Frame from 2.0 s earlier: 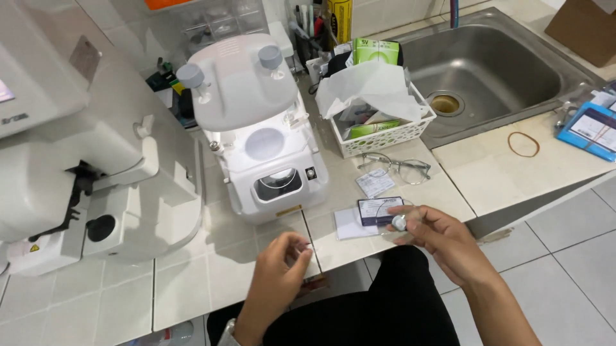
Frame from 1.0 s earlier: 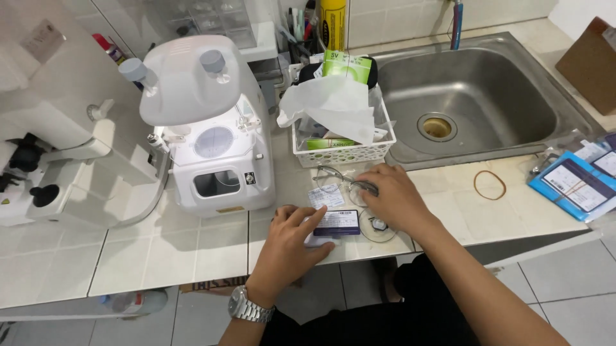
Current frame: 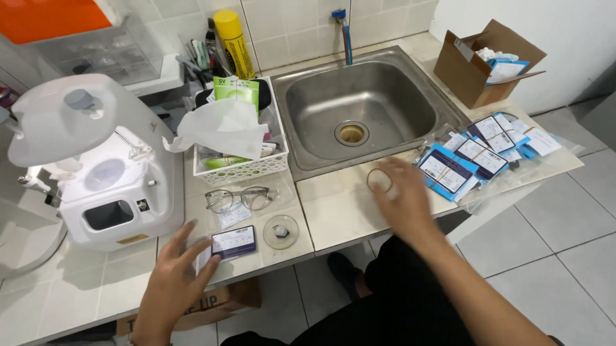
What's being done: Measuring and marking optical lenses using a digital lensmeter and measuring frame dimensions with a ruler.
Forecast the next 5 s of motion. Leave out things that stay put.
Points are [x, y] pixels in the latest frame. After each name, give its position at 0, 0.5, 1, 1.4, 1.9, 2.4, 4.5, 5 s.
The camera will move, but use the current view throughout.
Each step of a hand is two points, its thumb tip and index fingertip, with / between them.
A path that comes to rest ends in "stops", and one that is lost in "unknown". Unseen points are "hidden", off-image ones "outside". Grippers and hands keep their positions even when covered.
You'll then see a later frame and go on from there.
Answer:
brown rubber band: [379, 180] [379, 180] [379, 180] [379, 180] [379, 180] [379, 180] [493, 152] [326, 194]
brown rubber band: [445, 170] [439, 185] [433, 200] [408, 232] [386, 292] [443, 248] [490, 151] [332, 188]
blue cloth packet: [443, 174] [438, 175] [439, 200] [415, 229] [390, 293] [409, 331] [395, 327] [350, 320]
white and purple lens envelopes: [446, 170] [441, 173] [447, 195] [416, 225] [391, 293] [411, 339] [393, 331] [350, 325]
clear plastic bag with paper labels: hidden hidden [448, 243] [421, 284] [397, 338] outside hidden hidden
left hand: [217, 262]/[214, 243] [383, 212]/[378, 192] [462, 237]/[445, 193] [428, 242]/[428, 239] [401, 311]/[400, 289] outside/[402, 344] [388, 339]/[394, 327] unknown
right hand: [378, 184]/[375, 166] [447, 183]/[457, 168] [452, 200]/[454, 204] [433, 227]/[441, 234] [425, 275]/[431, 284] [462, 244]/[455, 253] [498, 146]/[496, 144] [225, 211]/[229, 209]

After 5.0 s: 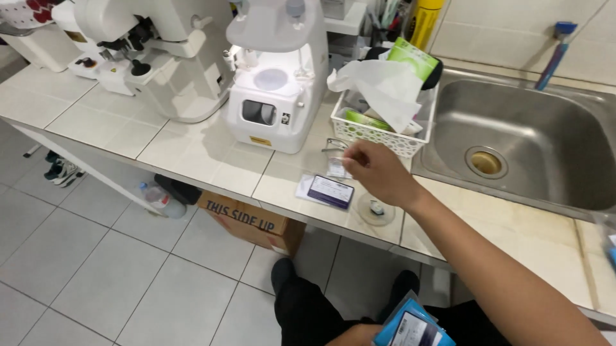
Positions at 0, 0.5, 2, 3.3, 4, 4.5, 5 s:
brown rubber band: [442, 204] [294, 160] [300, 159] stops
brown rubber band: [446, 201] [301, 155] [307, 154] stops
blue cloth packet: [393, 327] [360, 296] [555, 255] [555, 250] stops
white and purple lens envelopes: [391, 332] [357, 301] [578, 274] [462, 214] [465, 220] stops
clear plastic bag with paper labels: hidden hidden [430, 214] [369, 222] [393, 237] [399, 249] [438, 261]
black-rimmed eyeglasses: hidden hidden [434, 212] [365, 213] [388, 233] [394, 246] [429, 255]
right hand: [345, 163]/[346, 164] [305, 159]/[299, 156] [572, 270]/[585, 263] [452, 226]/[471, 213] [454, 251]/[441, 248] [467, 251]/[452, 253] [518, 276]/[514, 285]

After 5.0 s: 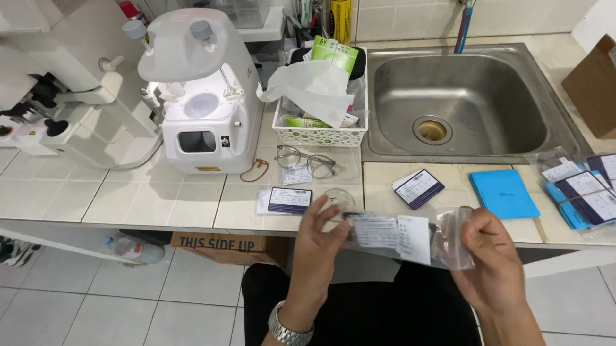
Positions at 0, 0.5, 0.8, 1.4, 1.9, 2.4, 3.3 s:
clear plastic bag with paper labels: [399, 237] [403, 237] [409, 265] [405, 254] [423, 242] [434, 243] [449, 188]
black-rimmed eyeglasses: [390, 234] [400, 254] [407, 269] [436, 254] [455, 243] [464, 239] [538, 218]
left hand: [347, 224]/[330, 195] [417, 262]/[409, 273] [401, 276]/[387, 281] [428, 267]/[417, 257] [405, 263]/[403, 211] [430, 261]/[452, 234] [461, 204]/[466, 168]
right hand: [469, 232]/[468, 240] [408, 282]/[426, 289] [416, 262]/[442, 278] [418, 260]/[407, 257] [495, 239]/[488, 227] [517, 235]/[510, 227] [601, 245]/[601, 238]

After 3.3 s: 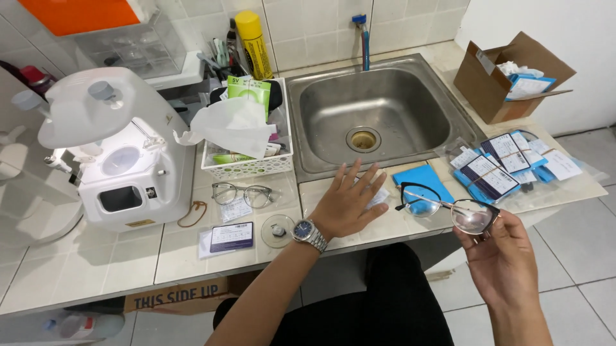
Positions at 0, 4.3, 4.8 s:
clear plastic bag with paper labels: [373, 195] hidden [340, 213]
black-rimmed eyeglasses: [448, 207] [145, 305] [138, 332]
white ruler: hidden [212, 179] [156, 325]
gray marker with black cap: hidden [225, 139] [180, 303]
left hand: [385, 208]/[384, 174] [125, 317]/[137, 296] outside/[147, 312]
right hand: [496, 220]/[495, 214] [227, 125]/[229, 127] [198, 258]/[184, 267]

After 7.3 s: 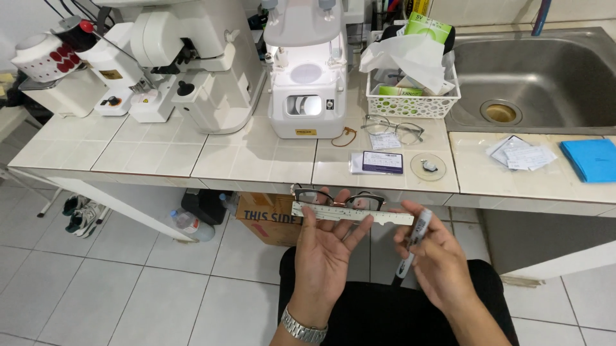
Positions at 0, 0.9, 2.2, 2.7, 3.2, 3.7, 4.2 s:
black-rimmed eyeglasses: [339, 200] [336, 202] [337, 203] [316, 204] [317, 203] [331, 194] [344, 161]
white ruler: [352, 214] [351, 216] [344, 218] [322, 222] [323, 220] [335, 209] [349, 176]
gray marker with black cap: [412, 246] [486, 221] [459, 221] [369, 223] [366, 224] [411, 202] [429, 181]
left hand: [305, 209]/[326, 190] [301, 211]/[323, 191] [301, 215]/[326, 193] [301, 218]/[326, 197] [304, 216]/[329, 197] [300, 204]/[326, 186] [308, 169]/[338, 148]
right hand: [411, 243]/[404, 204] [482, 230]/[470, 218] [420, 218]/[410, 201] [336, 230]/[327, 209] [335, 229]/[327, 209] [376, 202]/[368, 194] [395, 177]/[390, 163]

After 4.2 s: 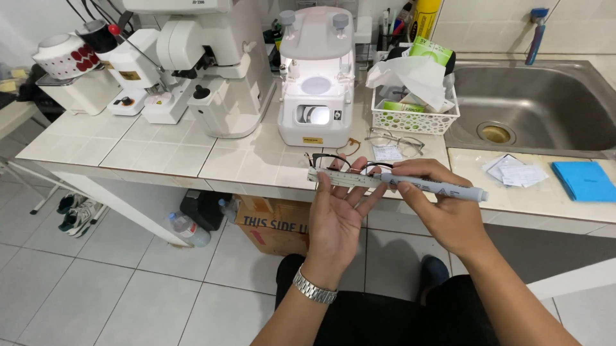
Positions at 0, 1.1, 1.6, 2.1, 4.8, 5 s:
black-rimmed eyeglasses: [352, 166] [339, 172] [334, 179] [325, 180] [297, 201] [307, 191]
white ruler: [356, 181] [345, 184] [347, 192] [338, 193] [313, 213] [321, 203]
gray marker with black cap: [431, 187] [507, 155] [504, 155] [512, 153] [517, 132] [486, 27]
left hand: [318, 172]/[346, 154] [307, 179]/[328, 163] [298, 186]/[326, 169] [291, 189]/[314, 173] [261, 215]/[287, 191] [270, 202]/[294, 183]
right hand: [400, 183]/[396, 169] [483, 155]/[475, 147] [483, 167]/[473, 171] [482, 173]/[477, 173] [526, 127]/[503, 125] [468, 30]/[470, 30]

